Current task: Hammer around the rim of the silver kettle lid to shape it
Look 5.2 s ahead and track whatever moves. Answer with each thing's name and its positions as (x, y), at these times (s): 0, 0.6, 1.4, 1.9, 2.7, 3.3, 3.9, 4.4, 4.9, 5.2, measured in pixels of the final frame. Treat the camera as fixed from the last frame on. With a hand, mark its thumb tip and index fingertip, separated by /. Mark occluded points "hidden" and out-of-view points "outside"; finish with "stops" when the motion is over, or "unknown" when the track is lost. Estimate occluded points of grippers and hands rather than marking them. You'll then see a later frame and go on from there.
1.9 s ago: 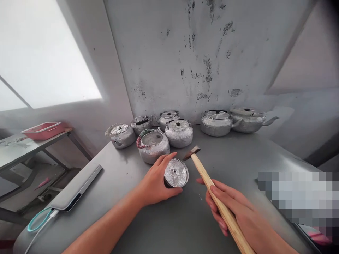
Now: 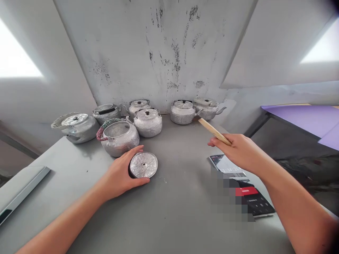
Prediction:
round silver kettle lid: (144, 165) (144, 162) (145, 166) (141, 167) (142, 168) (142, 169) (141, 170) (143, 171) (148, 171) (146, 171)
wooden-handled hammer: (222, 138) (181, 180) (169, 178) (166, 179) (167, 181) (169, 181) (169, 182) (173, 178) (176, 178) (177, 176)
left hand: (148, 177)/(144, 147) (148, 177)/(144, 143) (145, 182)/(148, 147) (146, 183)/(142, 146) (148, 185)/(143, 150) (148, 185)/(143, 151) (146, 189)/(146, 153) (148, 191)/(147, 153) (153, 192)/(149, 158) (147, 194)/(148, 158)
right hand: (212, 140)/(213, 148) (167, 171)/(178, 193) (160, 172)/(168, 190) (160, 172)/(162, 183) (162, 172)/(162, 186) (159, 174)/(162, 188) (161, 173)/(162, 183) (164, 174)/(163, 176) (166, 173)/(165, 179) (168, 174)/(167, 174)

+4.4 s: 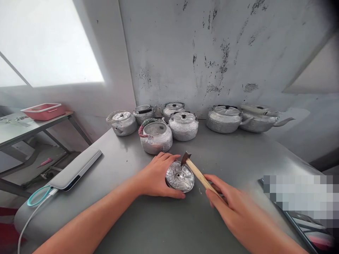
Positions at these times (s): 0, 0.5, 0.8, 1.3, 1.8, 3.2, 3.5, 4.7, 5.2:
wooden-handled hammer: (216, 195) (219, 195) (218, 192) (217, 189) (214, 193) (236, 178) (231, 179) (234, 179) (236, 179)
left hand: (185, 199)/(184, 158) (189, 201)/(184, 164) (184, 201)/(184, 164) (183, 200)/(183, 164) (183, 199)/(182, 166) (185, 200)/(179, 166) stops
right hand: (204, 186)/(201, 188) (207, 185)/(202, 192) (208, 188)/(204, 186) (206, 186)/(205, 195) (205, 190)/(203, 195) (212, 157)/(229, 185) (207, 162)/(223, 187) (213, 161)/(221, 182) unknown

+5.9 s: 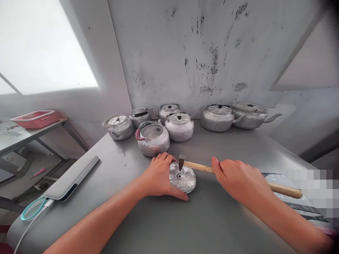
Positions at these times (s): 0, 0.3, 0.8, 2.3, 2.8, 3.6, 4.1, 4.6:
round silver kettle lid: (182, 177) (182, 177) (179, 172) (171, 172) (172, 174) (172, 176) (175, 168) (176, 171)
wooden-handled hammer: (235, 176) (236, 176) (243, 176) (238, 170) (238, 176) (238, 178) (227, 179) (218, 188)
left hand: (189, 202)/(178, 169) (189, 201)/(177, 167) (184, 192)/(177, 158) (175, 158)/(176, 158) (175, 160)/(178, 161) (175, 161)/(175, 166) (184, 186)/(171, 153) (184, 190)/(175, 155)
right hand: (215, 160)/(231, 180) (216, 161)/(231, 180) (221, 163)/(233, 179) (224, 159)/(243, 173) (217, 162)/(236, 177) (214, 161)/(234, 181) (207, 169)/(224, 189) (203, 182)/(210, 198)

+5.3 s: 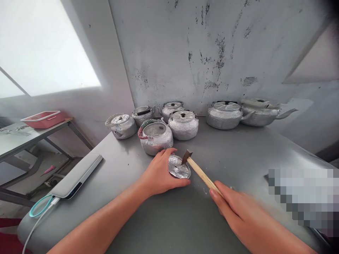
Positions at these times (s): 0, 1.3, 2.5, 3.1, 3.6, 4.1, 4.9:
wooden-handled hammer: (221, 198) (223, 197) (226, 192) (224, 193) (222, 198) stops
left hand: (190, 182)/(178, 152) (190, 186)/(179, 152) (189, 190)/(181, 162) (188, 192)/(181, 159) (189, 192)/(181, 158) (189, 191)/(181, 159) (190, 190)/(181, 159)
right hand: (213, 195)/(216, 208) (212, 195)/(221, 210) (214, 186)/(227, 207) (213, 187)/(226, 209) (212, 193)/(225, 215) (213, 201)/(222, 217) (212, 198)/(225, 220)

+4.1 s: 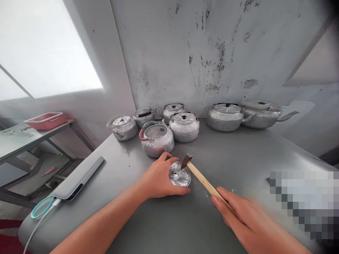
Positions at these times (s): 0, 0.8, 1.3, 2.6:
wooden-handled hammer: (223, 202) (223, 203) (222, 204) (230, 193)
left hand: (191, 193)/(182, 161) (192, 192)/(182, 161) (192, 193)/(182, 161) (189, 200)/(192, 156)
right hand: (215, 204)/(223, 220) (214, 201)/(227, 223) (213, 202)/(225, 223) (219, 183)/(225, 206)

